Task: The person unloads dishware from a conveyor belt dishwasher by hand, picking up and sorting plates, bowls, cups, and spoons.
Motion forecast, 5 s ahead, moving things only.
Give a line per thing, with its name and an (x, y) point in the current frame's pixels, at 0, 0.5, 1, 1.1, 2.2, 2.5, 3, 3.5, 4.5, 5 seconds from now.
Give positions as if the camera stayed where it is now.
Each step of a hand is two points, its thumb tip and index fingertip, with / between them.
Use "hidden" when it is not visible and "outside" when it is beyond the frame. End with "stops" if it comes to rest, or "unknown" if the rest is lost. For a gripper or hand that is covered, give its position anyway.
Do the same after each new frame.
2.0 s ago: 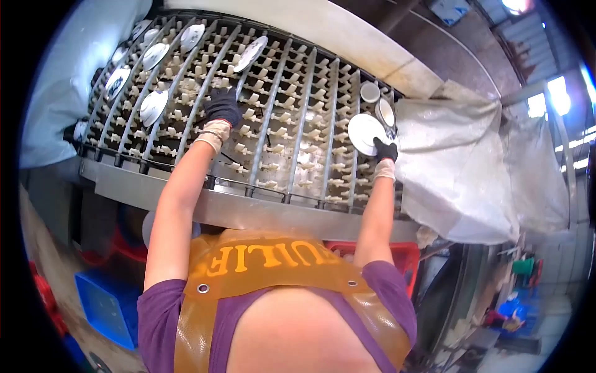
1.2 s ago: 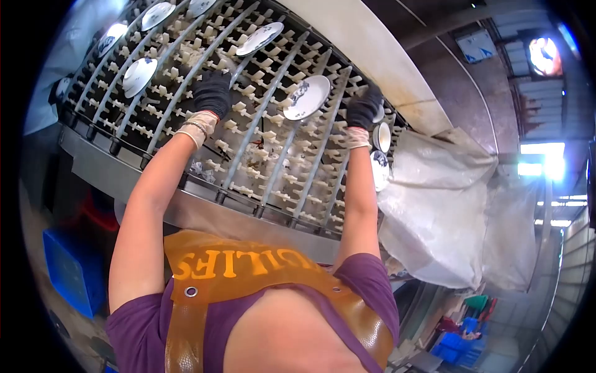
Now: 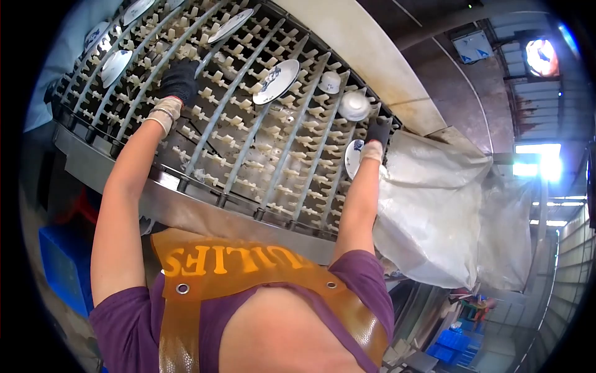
blue-patterned white plate: hidden hidden (373, 180) (377, 183) (356, 192) stops
left hand: (192, 79)/(196, 64) (192, 78)/(195, 67) (196, 79)/(196, 66) (196, 78)/(196, 65) (198, 78)/(190, 70) (186, 85)/(185, 78) (281, 141)/(266, 101) (319, 231)/(318, 227) (339, 237)/(339, 230) (340, 231)/(342, 225)
right hand: (369, 119)/(374, 118) (365, 147)/(369, 145) (376, 186)/(383, 189) (379, 185)/(387, 180) (362, 142)/(365, 133) (381, 142)/(391, 129) (305, 234)/(303, 212) (310, 236)/(306, 221) (328, 232)/(322, 229) (329, 252)/(323, 249)

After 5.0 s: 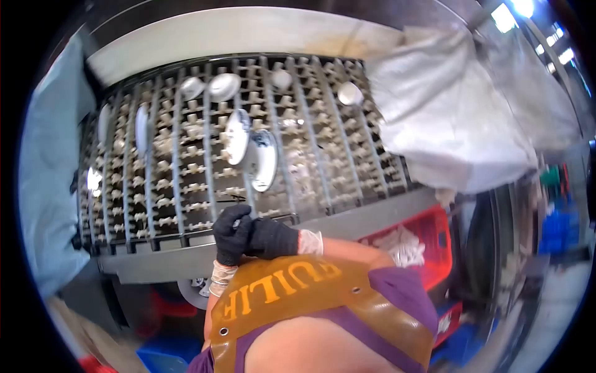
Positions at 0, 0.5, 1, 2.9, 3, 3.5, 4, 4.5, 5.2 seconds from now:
blue-patterned white cup: (349, 93) (349, 93) (349, 93) (324, 99) (314, 116) (312, 124) stops
small white bowl: hidden hidden hidden (328, 65) (328, 65) (336, 69) (335, 85) (339, 95) (339, 95)
blue-patterned white plate: hidden hidden (380, 165) (380, 165) (380, 165) (380, 165) (380, 165) (382, 159) (370, 157)
left hand: (246, 218)/(246, 210) (256, 215)/(259, 207) (261, 238)/(258, 229) (271, 242)/(269, 235) (274, 241)/(271, 235) (284, 239)/(283, 232) (296, 236)/(295, 230) (306, 235)/(305, 228) (324, 234)/(324, 227)
right hand: (246, 248)/(241, 247) (251, 241)/(250, 240) (285, 215)/(283, 209) (329, 93)/(324, 91) (320, 100)/(318, 97) (339, 64)/(337, 65) (343, 90)/(343, 87) (384, 144)/(383, 140) (394, 111)/(397, 102)

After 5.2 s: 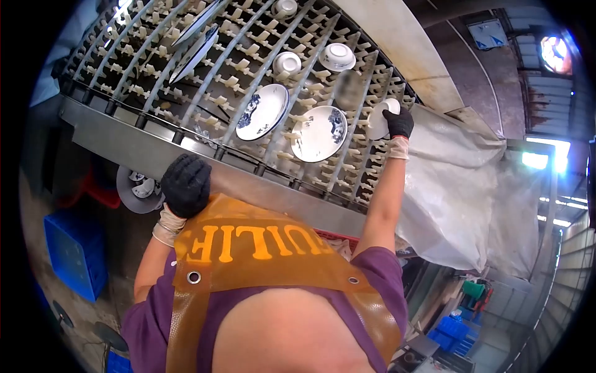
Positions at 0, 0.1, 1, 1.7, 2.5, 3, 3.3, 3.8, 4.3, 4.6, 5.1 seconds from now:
blue-patterned white plate: (383, 119) (384, 121) (353, 109) (353, 109) (353, 109) (353, 109) (353, 109) (353, 109) (353, 109) (353, 109) hidden
blue-patterned white cup: hidden hidden (401, 141) (364, 134) stops
left hand: (205, 177)/(207, 169) (208, 177)/(211, 169) (234, 186)/(235, 176) (272, 164)/(291, 141) (299, 174)/(314, 151) (306, 172)/(321, 154) (314, 177)/(329, 158) (328, 186)/(341, 168) (336, 194)/(347, 170) (340, 199)/(351, 173) (349, 202)/(356, 175)
right hand: (382, 112)/(391, 107) (385, 118)/(393, 111) (394, 137)/(409, 136) (338, 167)/(345, 158) (309, 198)/(308, 193) (318, 201)/(317, 196) (322, 202)/(322, 197) (330, 205)/(330, 200) (336, 208)/(336, 203) (339, 209)/(340, 204) (346, 211)/(346, 206)

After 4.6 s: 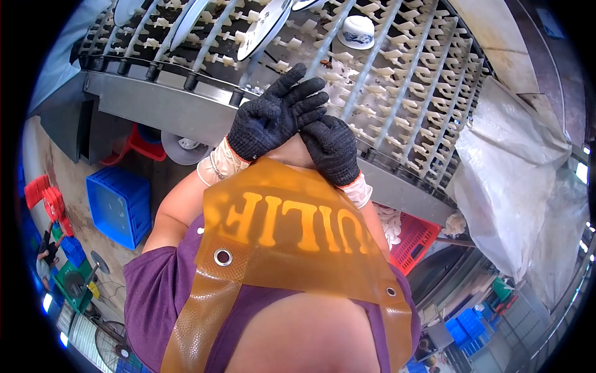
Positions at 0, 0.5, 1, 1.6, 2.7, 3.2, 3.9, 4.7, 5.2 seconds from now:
small white cup: hidden hidden (462, 175) (462, 175) (462, 175) (462, 175) (459, 167) (424, 123) (424, 123)
small white bowl: hidden hidden hidden (486, 119) (486, 119) (486, 119) (486, 119) (486, 104) (465, 105)
left hand: (275, 108)/(305, 69) (294, 115)/(319, 75) (317, 135)/(336, 85) (341, 139)/(347, 121) (360, 141)/(360, 142) (368, 145)/(362, 142) (389, 160)/(386, 155) (401, 172)/(399, 161) (409, 175)/(408, 167)
right hand: (307, 136)/(306, 128) (318, 141)/(317, 133) (332, 147)/(331, 138) (346, 153)/(346, 145) (365, 161)/(366, 156) (374, 166)/(374, 159) (445, 169)/(453, 163) (486, 107)/(493, 104) (457, 121)/(465, 113)

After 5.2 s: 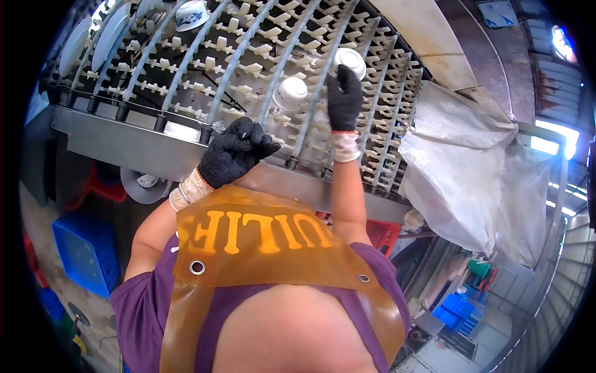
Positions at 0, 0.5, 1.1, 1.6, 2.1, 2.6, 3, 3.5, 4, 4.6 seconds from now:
blue-patterned white plate: hidden hidden (409, 122) (409, 122) (409, 122) (409, 122) (390, 103) (383, 87) (374, 81) (374, 81)
blue-patterned white plate: hidden hidden hidden (418, 116) (418, 116) (418, 116) (418, 116) (418, 116) (419, 112) (409, 125)
left hand: (245, 145)/(242, 136) (263, 149)/(257, 141) (288, 158)/(274, 149) (304, 166)/(287, 157) (313, 169)/(299, 161) (326, 173)/(311, 167) (335, 178)/(321, 170) (344, 181)/(332, 173) (352, 186)/(340, 178) (362, 186)/(349, 179)
right hand: (331, 79)/(341, 69) (280, 137)/(282, 126) (299, 143)/(300, 133) (351, 143)/(343, 126) (352, 152)/(350, 130) (358, 170)/(366, 141) (390, 121)/(398, 116) (385, 106)/(402, 90) (415, 126)/(424, 122) (420, 143)/(423, 132)

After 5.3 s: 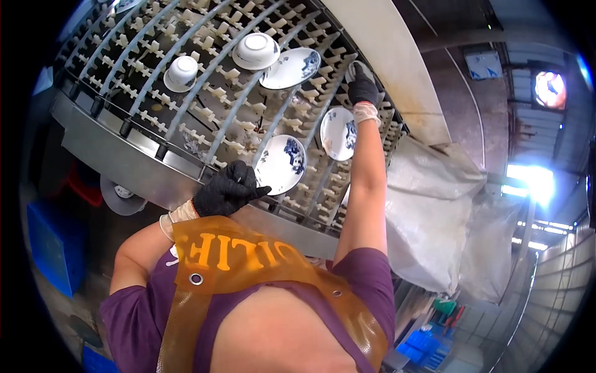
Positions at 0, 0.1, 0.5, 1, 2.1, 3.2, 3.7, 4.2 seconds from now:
blue-patterned white plate: (339, 133) (339, 133) (339, 133) (342, 134) (370, 220) (323, 161) stops
small white bowl: (359, 74) (357, 76) (320, 89) stops
blue-patterned white cup: (353, 195) (353, 195) (353, 195) (353, 195) hidden (340, 192) (350, 198) (350, 198)
left hand: (250, 193)/(238, 186) (250, 192)/(238, 185) (259, 195)/(249, 187) (270, 204)/(259, 194) (316, 208)/(306, 209) (116, 204)/(118, 210) (319, 238)/(322, 223) (351, 233)/(361, 225)
right hand: (351, 84)/(356, 64) (356, 72)/(370, 56) (329, 95)/(331, 78) (354, 115)/(352, 113) (380, 190)/(380, 183) (337, 194)/(347, 181) (305, 250)/(303, 240) (313, 234)/(313, 229)

